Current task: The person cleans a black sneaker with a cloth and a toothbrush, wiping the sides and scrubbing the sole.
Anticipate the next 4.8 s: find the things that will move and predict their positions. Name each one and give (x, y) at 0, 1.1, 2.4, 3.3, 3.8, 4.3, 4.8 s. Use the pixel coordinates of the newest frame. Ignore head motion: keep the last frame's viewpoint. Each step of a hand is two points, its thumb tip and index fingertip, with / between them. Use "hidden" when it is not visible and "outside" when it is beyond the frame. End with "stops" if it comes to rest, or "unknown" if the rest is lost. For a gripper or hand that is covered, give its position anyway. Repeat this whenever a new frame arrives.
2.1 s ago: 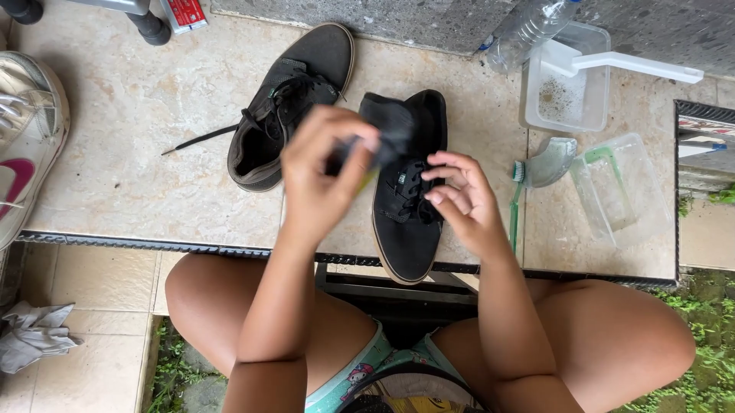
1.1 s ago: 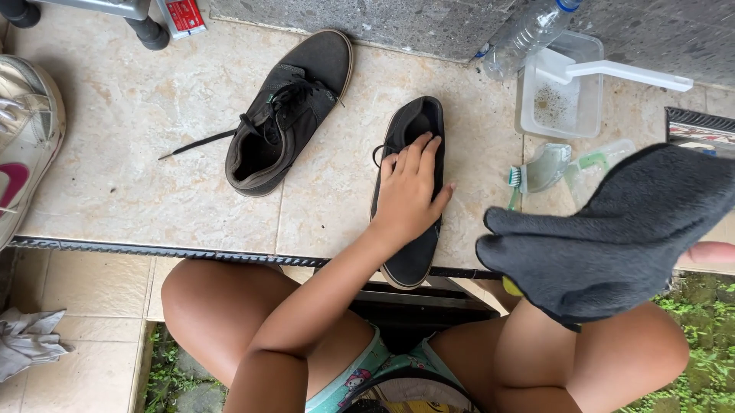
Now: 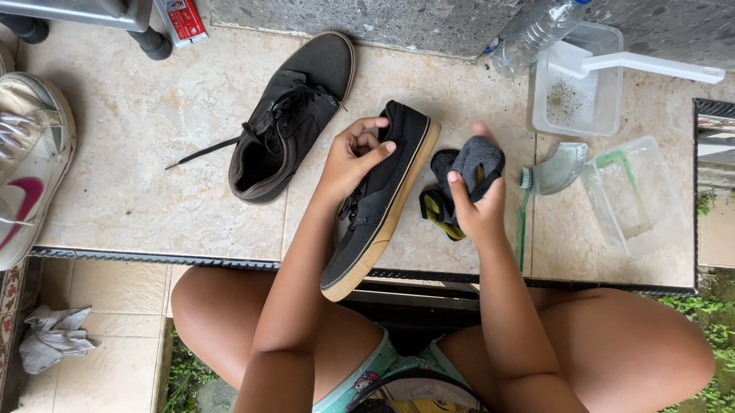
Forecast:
gray and yellow cloth: (462, 184) (443, 188) (434, 189) (425, 195) (425, 195) (415, 203) (408, 204)
left hand: (390, 148)/(386, 125) (381, 145)/(374, 156) (383, 144)/(378, 155) (382, 147)/(378, 156) (384, 147)/(378, 155) (382, 145)/(375, 156) (377, 136)/(352, 146)
right hand: (455, 167)/(476, 130) (431, 174)/(428, 164) (426, 183)/(415, 174) (427, 189)/(410, 184) (427, 193)/(421, 173) (417, 217)/(404, 198) (421, 222)/(402, 218)

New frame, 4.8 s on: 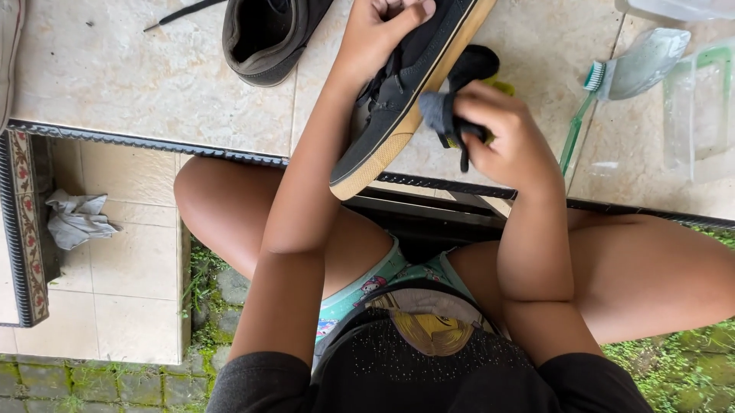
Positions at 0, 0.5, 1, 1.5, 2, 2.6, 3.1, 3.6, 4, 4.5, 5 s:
black sneaker with tan sole: (407, 87) (405, 90) (413, 82) (411, 84) (417, 97) (415, 107) (417, 109) (417, 108) (418, 112) (426, 113) (454, 103)
gray and yellow cloth: (459, 103) (455, 102) (458, 104) (457, 103) (465, 107) (482, 100) (487, 105) (482, 115) (495, 102) (495, 103) (515, 112)
left hand: (430, 3)/(394, 17) outside/(376, 16) outside/(396, 23) (424, 1)/(397, 24) (448, 29)/(429, 40) (450, 44)/(407, 45) (449, 47)/(406, 46) (453, 46)/(406, 47) (445, 56)/(441, 65) (465, 54)/(447, 70) (471, 74)/(430, 74)
right hand: (470, 129)/(450, 121) (467, 124)/(450, 118) (476, 126)/(453, 114) (475, 114)/(452, 100) (484, 100)/(461, 98) (508, 83)/(492, 64) (515, 87)/(493, 67) (506, 106)/(486, 107) (529, 60)/(506, 46) (516, 64)/(506, 47) (529, 88)/(511, 86)

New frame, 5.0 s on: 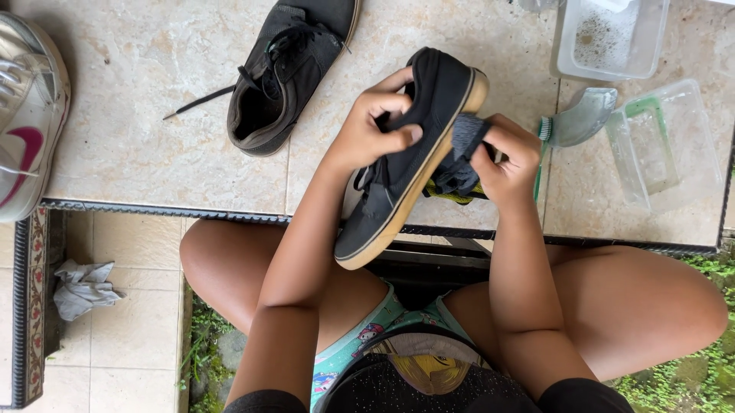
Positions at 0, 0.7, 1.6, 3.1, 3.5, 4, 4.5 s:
black sneaker with tan sole: (411, 155) (456, 123) (438, 150) (444, 190) (441, 191) (435, 189) (425, 186)
gray and yellow cloth: (463, 158) (486, 174) (512, 173) (517, 199) (505, 254) (546, 175) (557, 248)
left hand: (421, 131)/(387, 134) (429, 187)/(406, 176) (435, 192)/(395, 187) (442, 236)/(397, 216) (438, 241)/(392, 220) (426, 234)/(381, 211) (422, 229)/(377, 211)
right hand: (468, 139)/(458, 138) (517, 113)/(499, 110) (478, 185)/(491, 169) (530, 203)/(512, 213) (511, 245)/(497, 264) (556, 182)/(545, 151) (511, 272)/(554, 204)

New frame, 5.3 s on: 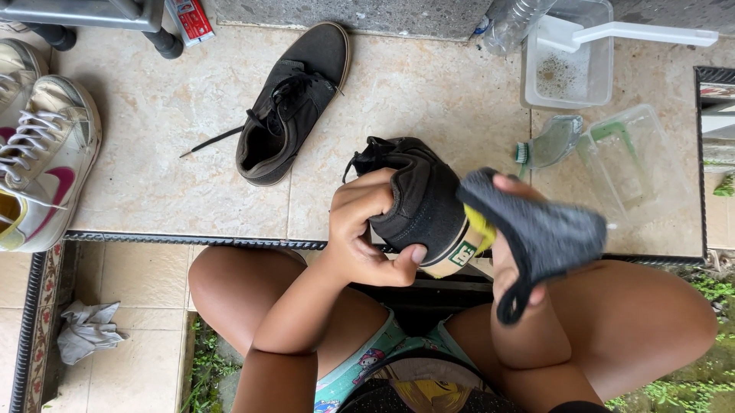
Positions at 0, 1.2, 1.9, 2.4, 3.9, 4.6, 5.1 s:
black sneaker with tan sole: (423, 205) (390, 192) (346, 193) (338, 199) (351, 213) (396, 193) (386, 184)
gray and yellow cloth: (528, 235) (466, 160) (431, 170) (428, 175) (445, 177) (460, 265) (490, 249)
left hand: (423, 245)/(383, 230) (339, 231)/(348, 218) (279, 230)/(299, 214) (268, 231)/(288, 217) (305, 276)/(302, 247) (385, 244)/(362, 242) (365, 220)/(350, 234)
right hand: (567, 259)/(510, 196) (480, 201)/(502, 154) (452, 202)/(453, 146) (451, 211)/(450, 147) (468, 219)/(468, 160) (460, 365)/(448, 281) (488, 322)/(494, 300)

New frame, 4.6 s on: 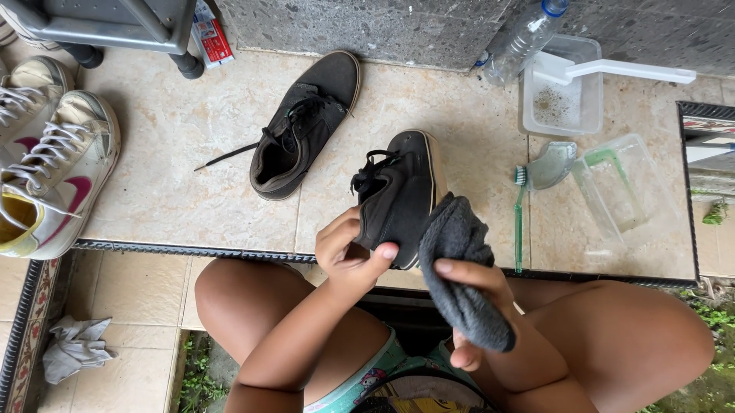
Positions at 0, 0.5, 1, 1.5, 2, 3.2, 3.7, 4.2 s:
black sneaker with tan sole: (402, 200) (393, 190) (402, 180) (357, 150) (350, 145) (309, 132) stops
gray and yellow cloth: (462, 266) (488, 255) (446, 257) (406, 200) (402, 200) stops
left hand: (391, 246)/(368, 246) (374, 222)/(358, 237) (386, 207)/(382, 217) (327, 153)/(335, 161) (299, 151)/(310, 156) (227, 153)/(236, 146) (235, 159)/(234, 143) (237, 162)/(236, 144)
right hand: (461, 361)/(451, 280) (487, 325)/(493, 302) (420, 304)/(440, 269) (403, 229)/(420, 188) (388, 230)/(386, 201) (397, 202)/(393, 179) stops

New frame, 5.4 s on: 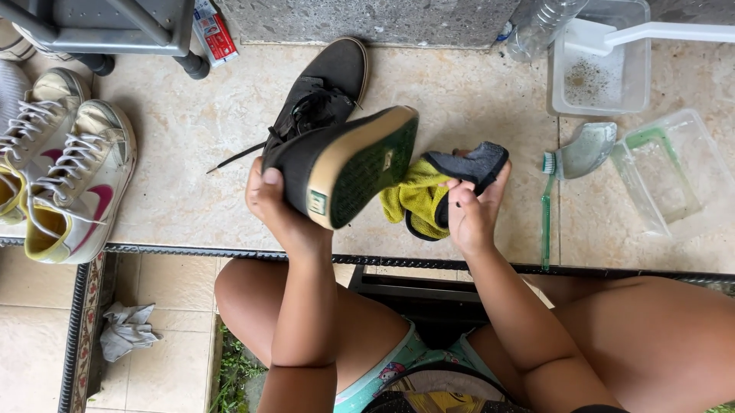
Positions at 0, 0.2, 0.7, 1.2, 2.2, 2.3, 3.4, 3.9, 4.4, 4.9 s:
black sneaker with tan sole: (342, 165) (354, 183) (370, 188) (344, 166) (346, 176) (343, 173) (370, 194) (373, 195) (384, 190) (379, 187)
gray and yellow cloth: (442, 187) (446, 199) (427, 204) (419, 195) (418, 192) (418, 193) (430, 198) (436, 190) (447, 181) (440, 183)
left hand: (272, 168)/(281, 176) (300, 189)/(300, 204) (330, 193)/(328, 210) (273, 165)/(281, 180) (273, 178)/(276, 192) (268, 176)/(270, 186) (315, 206)/(312, 215) (320, 208)/(317, 215) (339, 208)/(328, 215) (327, 202)/(320, 208)
right hand: (469, 195)/(484, 162) (463, 202)/(478, 196) (420, 198)/(417, 202) (412, 199)/(407, 200) (409, 202)/(400, 210) (411, 206)/(401, 212) (421, 200)/(424, 192) (433, 181)/(434, 173) (446, 172)/(444, 154) (445, 167)/(445, 149)

